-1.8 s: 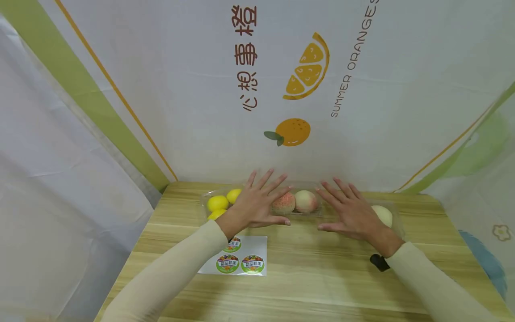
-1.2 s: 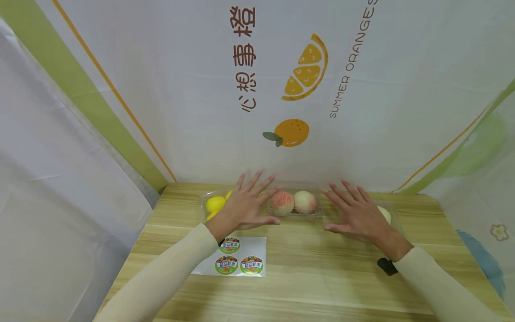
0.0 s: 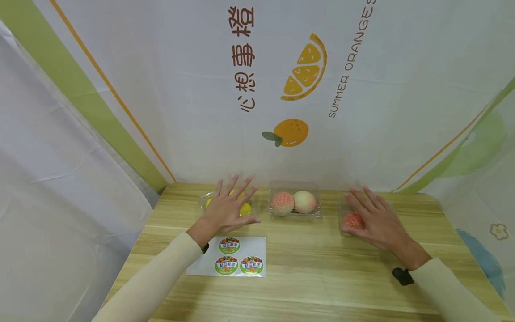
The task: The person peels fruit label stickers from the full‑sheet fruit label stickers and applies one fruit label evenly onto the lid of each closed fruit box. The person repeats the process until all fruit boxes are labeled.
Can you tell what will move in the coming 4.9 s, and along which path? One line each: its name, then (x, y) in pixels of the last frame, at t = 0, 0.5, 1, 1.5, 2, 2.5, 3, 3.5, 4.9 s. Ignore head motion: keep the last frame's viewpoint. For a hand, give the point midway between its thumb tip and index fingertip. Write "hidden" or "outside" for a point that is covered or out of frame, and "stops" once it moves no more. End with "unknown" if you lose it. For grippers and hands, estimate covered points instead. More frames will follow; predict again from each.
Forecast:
left hand: (254, 203) (255, 187) (259, 185) (264, 192) (267, 196) (269, 198) (271, 202) unknown
right hand: (342, 212) (343, 198) (335, 190) (323, 192) (313, 198) (311, 205) (313, 201) (311, 204) (312, 208)

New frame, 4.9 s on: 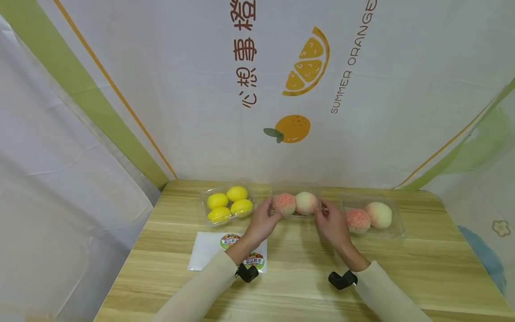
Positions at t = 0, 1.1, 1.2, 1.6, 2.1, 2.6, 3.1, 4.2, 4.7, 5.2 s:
clear plastic box of two peaches: (295, 202) (297, 209) (297, 210) (298, 214) (301, 220) (304, 227) (306, 232) (306, 239) stops
left hand: (274, 203) (276, 211) (276, 212) (274, 218) (274, 225) (277, 231) (278, 237) (277, 246) stops
right hand: (313, 205) (315, 213) (315, 214) (318, 218) (321, 225) (325, 231) (327, 238) (329, 247) stops

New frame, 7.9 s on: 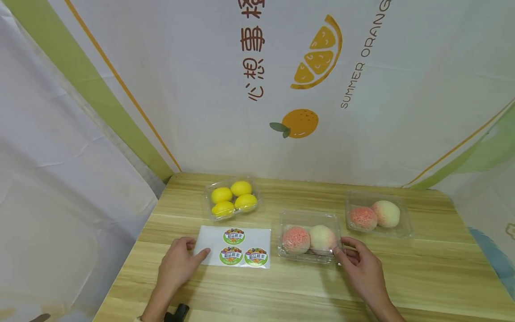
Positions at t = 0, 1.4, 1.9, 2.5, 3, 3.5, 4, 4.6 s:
white fruit label sheet: (233, 246) (235, 245) (235, 246) (234, 245) (233, 245) (239, 243) (234, 233) (241, 217)
round colorful fruit label sticker: (234, 236) (234, 236) (234, 236) (234, 236) (236, 236) (249, 232) (246, 224) hidden
left hand: (196, 246) (201, 253) (201, 254) (200, 251) (205, 249) (216, 244) (220, 233) (234, 224)

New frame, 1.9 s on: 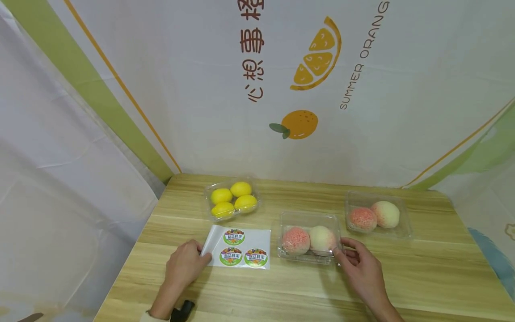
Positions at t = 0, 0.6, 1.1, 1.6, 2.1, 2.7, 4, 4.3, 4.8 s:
white fruit label sheet: (235, 246) (233, 245) (233, 246) (239, 243) (234, 233) (240, 217) (277, 221) (282, 223) (290, 231)
round colorful fruit label sticker: (234, 237) (234, 236) (235, 236) (248, 233) (245, 225) hidden (294, 225) (298, 230) (306, 238)
left hand: (201, 255) (200, 252) (205, 250) (215, 244) (220, 234) (234, 225) (264, 224) (271, 226) (276, 229)
right hand: (334, 243) (334, 243) (334, 243) (334, 243) (334, 243) (335, 243) (343, 233) (340, 225) (318, 229)

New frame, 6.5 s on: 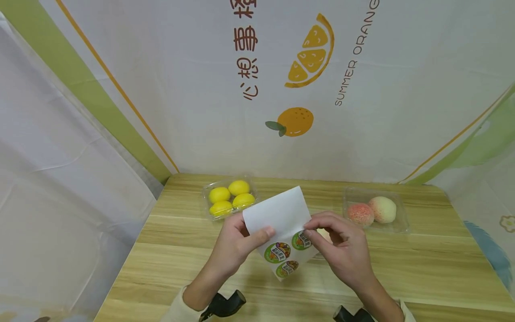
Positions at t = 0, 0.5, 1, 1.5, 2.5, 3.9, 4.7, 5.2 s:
white fruit label sheet: (282, 229) (278, 226) (276, 224) (276, 221) (274, 215) (266, 214) (260, 214) (252, 218)
round colorful fruit label sticker: (303, 240) (298, 239) (297, 239) (296, 237) (296, 231) (296, 228) (298, 231) (302, 231)
left hand: (272, 223) (270, 221) (268, 221) (267, 218) (265, 214) (256, 212) (250, 214) (244, 218)

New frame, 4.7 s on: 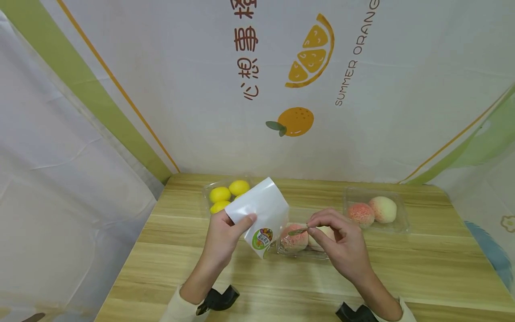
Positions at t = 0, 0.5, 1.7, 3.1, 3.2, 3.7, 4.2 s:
white fruit label sheet: (261, 214) (252, 217) (247, 234) (240, 241) (237, 243) (230, 248) (228, 249)
left hand: (251, 214) (244, 217) (240, 234) (226, 235) (223, 237) (206, 241) (201, 241)

